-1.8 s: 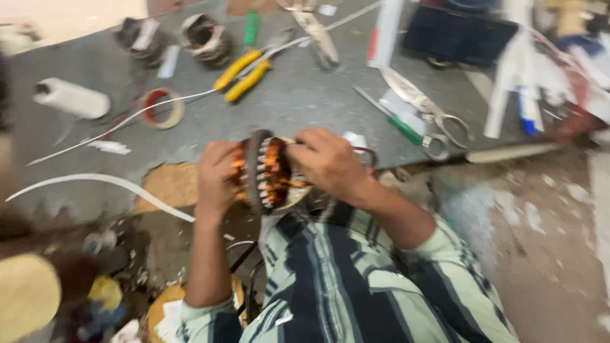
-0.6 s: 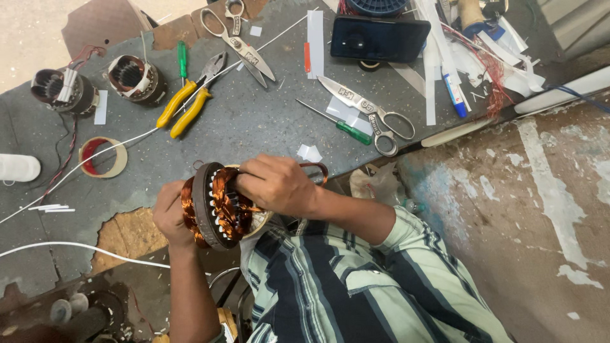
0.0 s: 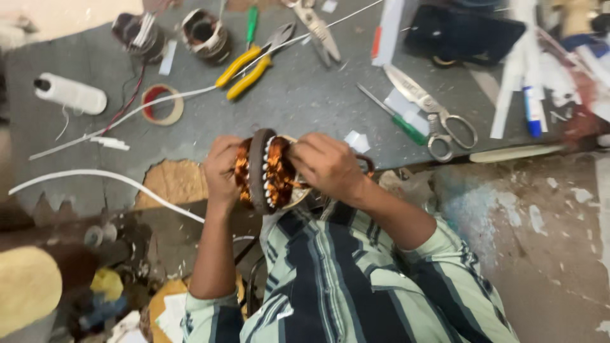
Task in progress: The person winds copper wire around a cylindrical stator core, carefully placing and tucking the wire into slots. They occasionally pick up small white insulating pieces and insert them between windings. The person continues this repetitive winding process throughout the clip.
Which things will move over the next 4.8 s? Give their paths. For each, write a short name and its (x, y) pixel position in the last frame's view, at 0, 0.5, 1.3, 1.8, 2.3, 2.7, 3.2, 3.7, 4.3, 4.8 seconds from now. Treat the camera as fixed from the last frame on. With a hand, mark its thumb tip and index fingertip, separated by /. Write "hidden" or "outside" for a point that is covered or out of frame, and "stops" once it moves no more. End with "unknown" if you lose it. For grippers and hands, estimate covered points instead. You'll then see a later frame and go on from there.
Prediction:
loop of copper wire: (364, 162) (375, 162) (333, 175) (324, 160) (337, 166) (340, 167) (334, 166) (339, 166) stops
left hand: (248, 159)/(244, 150) (245, 162)/(247, 146) (238, 187)/(252, 181) (238, 178)/(238, 177) (238, 182)/(235, 177) (236, 176)/(249, 167) (218, 196)/(219, 181) (233, 157)/(235, 147) (153, 216)/(153, 213) (250, 150)/(249, 134)
right hand: (288, 155)/(293, 151) (286, 165)/(292, 157) (296, 159)/(293, 156) (341, 145)/(334, 140) (382, 163)/(380, 167) (402, 154)/(383, 169) (395, 164)/(381, 171) stops

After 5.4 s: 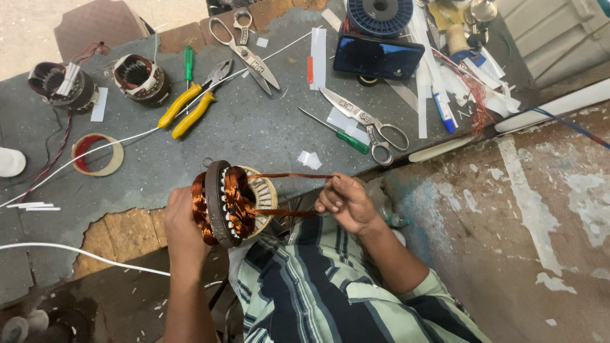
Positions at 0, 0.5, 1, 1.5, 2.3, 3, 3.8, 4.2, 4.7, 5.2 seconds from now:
loop of copper wire: (294, 194) (324, 176) (325, 182) (325, 169) (318, 166) (325, 176) (328, 177) (326, 172) stops
left hand: (214, 202)/(208, 187) (211, 201)/(207, 191) (195, 202)/(199, 188) (239, 246)/(180, 203) (199, 229)/(204, 223) (199, 229)/(202, 226) (211, 226)/(208, 209) (200, 215)/(197, 212) (200, 205)/(192, 169) (202, 199)/(196, 168)
right hand: (337, 178)/(328, 185) (254, 195)/(253, 183) (247, 207)/(245, 188) (254, 205)/(244, 182) (256, 202)/(254, 192) (255, 198)/(247, 189) (262, 199)/(248, 186) stops

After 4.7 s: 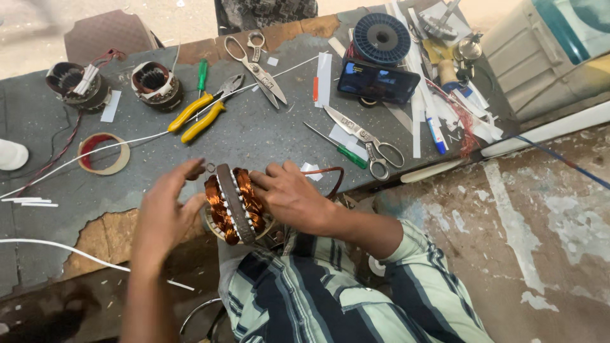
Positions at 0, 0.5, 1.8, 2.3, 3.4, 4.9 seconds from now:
loop of copper wire: (331, 175) (332, 176) (290, 213) (316, 214) (276, 193) (262, 203)
left hand: (207, 200)/(203, 165) (206, 196)/(203, 166) (277, 253)/(274, 230) (311, 210)/(313, 202) (177, 199)/(176, 193) (224, 214)/(226, 196)
right hand: (264, 199)/(253, 187) (263, 200)/(255, 188) (331, 222)/(315, 186) (322, 200)/(294, 196) (267, 204)/(270, 197) (262, 211)/(259, 201)

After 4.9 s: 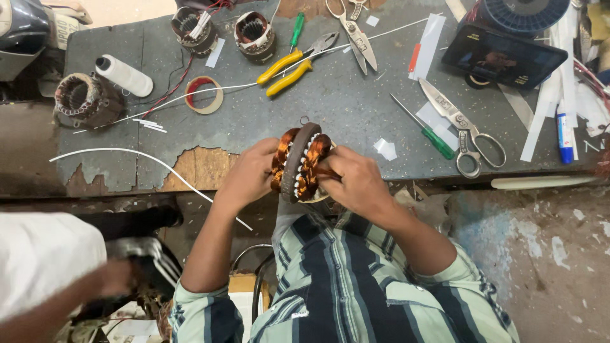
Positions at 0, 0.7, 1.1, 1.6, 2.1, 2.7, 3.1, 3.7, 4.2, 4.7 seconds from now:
loop of copper wire: (326, 171) (322, 175) (336, 182) (336, 182) (336, 182) (336, 182) (336, 182) (327, 167) (323, 162) (322, 164)
small white insulating paper piece: (381, 146) (381, 146) (381, 146) (367, 152) (347, 213) (337, 220) (324, 198) hidden hidden hidden
left hand: (288, 173)/(293, 156) (279, 175)/(287, 158) (262, 175)/(265, 153) (271, 221)/(268, 214) (336, 221)/(338, 208) (328, 226)/(329, 217) (249, 189)/(246, 185) (275, 171)/(284, 156) stops
right hand: (323, 179)/(322, 169) (322, 178)/(313, 166) (390, 170)/(392, 148) (361, 184)/(364, 158) (352, 219)/(350, 213) (342, 226)/(344, 218) (334, 210)/(335, 205) (319, 177)/(323, 171) stops

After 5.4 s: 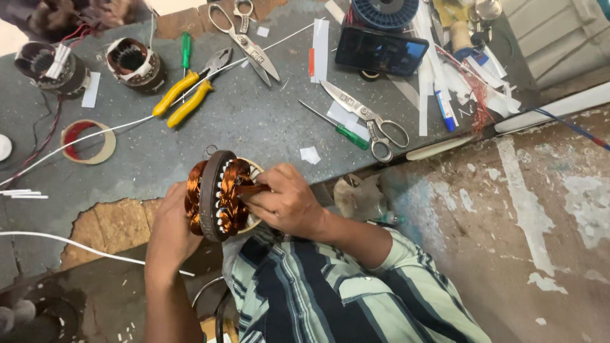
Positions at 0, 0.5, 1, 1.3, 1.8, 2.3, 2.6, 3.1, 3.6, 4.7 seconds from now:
loop of copper wire: (254, 190) (249, 195) (251, 191) (270, 216) (270, 216) (270, 216) (270, 216) (263, 215) (277, 213) (276, 213)
left hand: (214, 214)/(210, 191) (211, 216)/(209, 193) (210, 211)/(211, 194) (209, 204)/(209, 192) (212, 201)/(212, 192) (223, 207)/(223, 196) (222, 204)/(221, 193) (219, 197)/(215, 186) (215, 197)/(212, 190) (220, 196)/(218, 189)
right hand: (249, 208)/(252, 199) (260, 205)/(245, 201) (257, 209)/(253, 206) (263, 186)/(254, 182) (260, 184)/(257, 180) (264, 207)/(250, 186) (264, 201)/(251, 188) (250, 208)/(249, 189) (272, 195)/(274, 192) (263, 201)/(268, 184)

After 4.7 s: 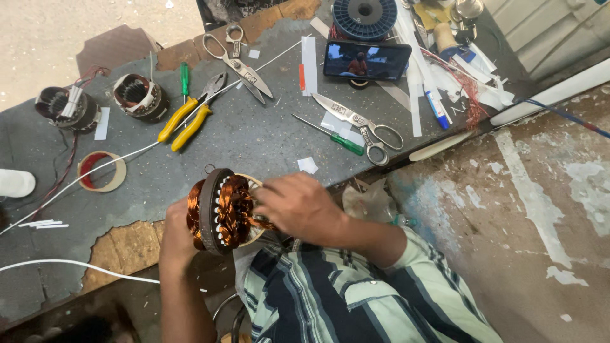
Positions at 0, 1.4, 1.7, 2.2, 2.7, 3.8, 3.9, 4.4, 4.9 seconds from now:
loop of copper wire: (262, 221) (258, 227) (256, 226) (253, 227) (253, 227) (254, 227) (253, 228) (254, 229) (249, 230)
left hand: (218, 210)/(216, 204) (207, 217)/(204, 202) (213, 221)/(206, 202) (206, 225)/(199, 196) (203, 226)/(198, 196) (204, 229)/(203, 202) (203, 230)/(202, 204) (209, 224)/(204, 197) (204, 220)/(201, 191)
right hand: (256, 212)/(260, 195) (240, 205)/(246, 199) (241, 206)/(243, 199) (235, 207)/(234, 196) (236, 208)/(233, 196) (237, 209)/(236, 200) stops

